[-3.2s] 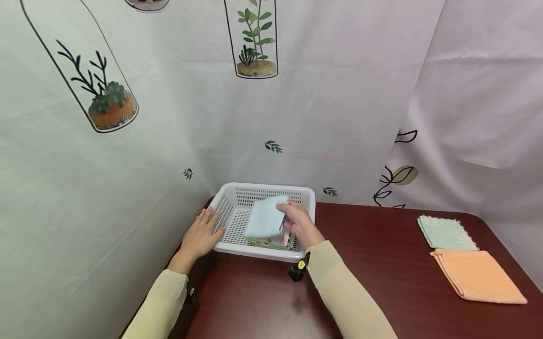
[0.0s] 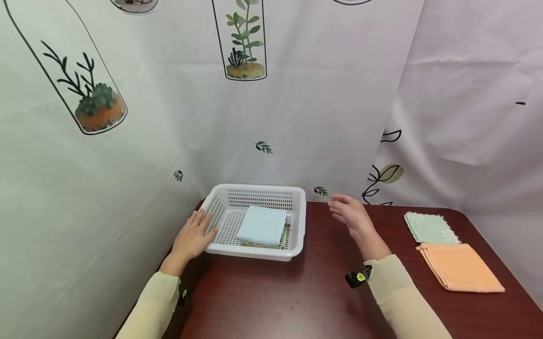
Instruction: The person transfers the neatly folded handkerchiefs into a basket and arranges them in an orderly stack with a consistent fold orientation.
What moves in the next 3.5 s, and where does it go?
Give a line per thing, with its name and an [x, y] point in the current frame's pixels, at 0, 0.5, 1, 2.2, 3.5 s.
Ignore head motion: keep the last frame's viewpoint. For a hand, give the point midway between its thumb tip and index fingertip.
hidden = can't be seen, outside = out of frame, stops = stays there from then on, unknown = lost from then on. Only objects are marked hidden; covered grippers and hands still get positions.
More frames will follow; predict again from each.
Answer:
right hand: [328, 200] [346, 206] [362, 210] [393, 220] [433, 235]

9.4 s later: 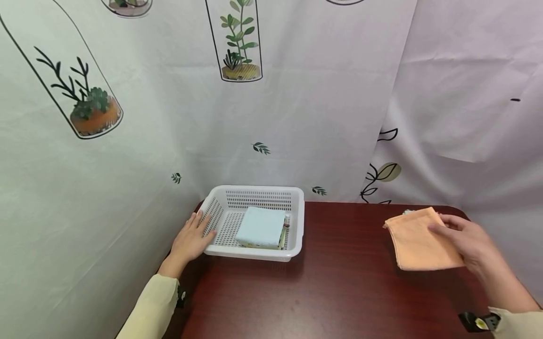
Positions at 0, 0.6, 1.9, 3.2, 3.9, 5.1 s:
orange folded handkerchief: [423, 241] [411, 236] [372, 226] [339, 219] [326, 214] [302, 209]
right hand: [431, 225] [418, 221] [377, 209] [345, 202] [333, 198] [308, 194]

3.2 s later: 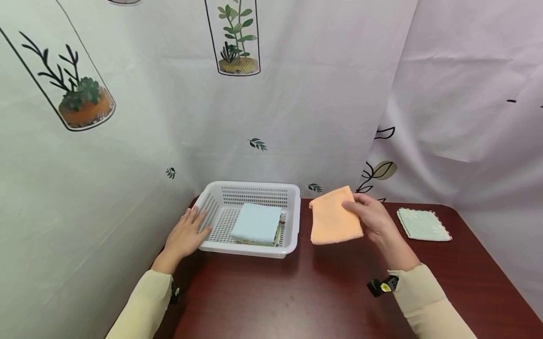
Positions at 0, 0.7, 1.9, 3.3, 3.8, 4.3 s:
orange folded handkerchief: [335, 217] [322, 212] [299, 207] [274, 208] [264, 208] [258, 209]
right hand: [342, 200] [330, 196] [305, 192] [280, 194] [271, 194] [263, 196]

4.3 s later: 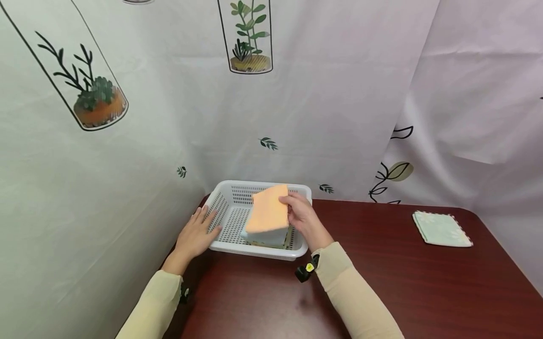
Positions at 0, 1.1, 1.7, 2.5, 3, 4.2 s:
orange folded handkerchief: [269, 210] [263, 217] [267, 222] stops
right hand: [274, 196] [271, 203] [290, 198] [310, 196] [324, 195] [364, 192]

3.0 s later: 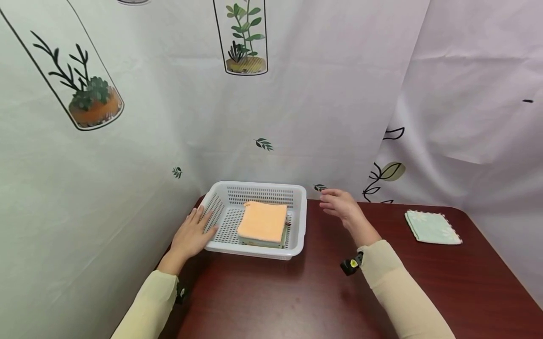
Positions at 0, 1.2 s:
right hand: [319, 195] [358, 192]

